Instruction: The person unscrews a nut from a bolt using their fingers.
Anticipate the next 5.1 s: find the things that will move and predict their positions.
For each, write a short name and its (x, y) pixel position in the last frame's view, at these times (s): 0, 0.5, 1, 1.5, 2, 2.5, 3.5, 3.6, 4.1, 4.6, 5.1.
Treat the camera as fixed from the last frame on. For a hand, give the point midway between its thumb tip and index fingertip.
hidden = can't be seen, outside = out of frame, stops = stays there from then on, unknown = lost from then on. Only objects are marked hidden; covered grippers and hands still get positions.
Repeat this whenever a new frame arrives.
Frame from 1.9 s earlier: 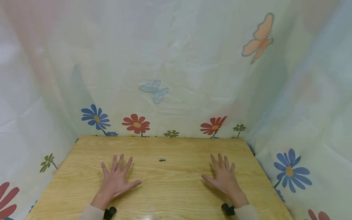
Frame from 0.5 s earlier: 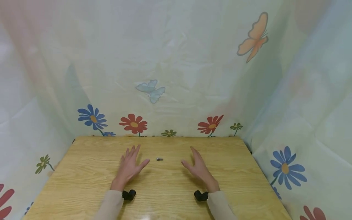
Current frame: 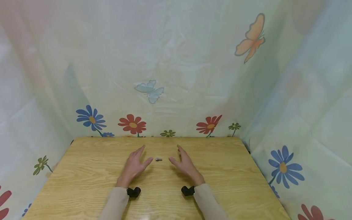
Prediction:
silver metal bolt: (159, 159) (159, 159) (159, 159) (159, 160) (162, 162) (166, 163) (174, 168) stops
small silver nut: (158, 159) (158, 159) (158, 159) (158, 160) (161, 162) (166, 163) (174, 168) stops
left hand: (156, 152) (163, 155) (164, 158) (166, 161) (169, 162) (174, 163) (182, 168) stops
right hand: (182, 151) (176, 153) (171, 156) (170, 161) (171, 162) (175, 163) (181, 167) (181, 167) (182, 168) (182, 168) (184, 164)

